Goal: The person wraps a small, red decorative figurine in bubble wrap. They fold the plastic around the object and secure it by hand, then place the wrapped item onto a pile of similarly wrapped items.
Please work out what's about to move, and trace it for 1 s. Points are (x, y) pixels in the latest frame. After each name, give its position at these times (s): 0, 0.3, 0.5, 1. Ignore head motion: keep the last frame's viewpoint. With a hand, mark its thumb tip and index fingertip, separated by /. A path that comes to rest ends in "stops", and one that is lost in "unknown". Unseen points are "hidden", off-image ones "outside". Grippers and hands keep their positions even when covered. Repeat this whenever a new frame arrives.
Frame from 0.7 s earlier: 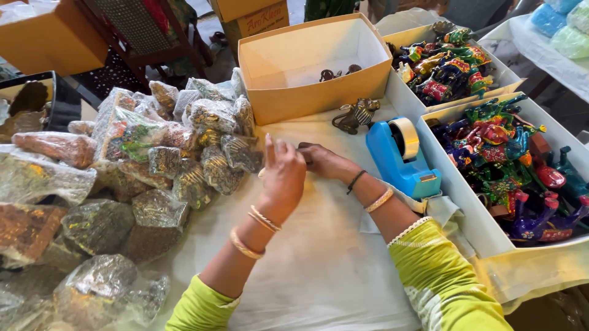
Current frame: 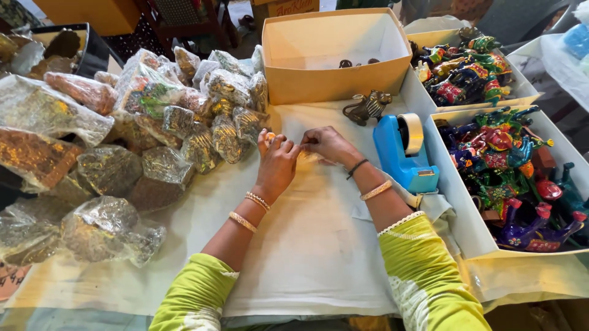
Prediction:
right hand: (303, 148)/(305, 147) (306, 163)/(306, 149) (307, 155)/(307, 148) (309, 153)/(308, 148)

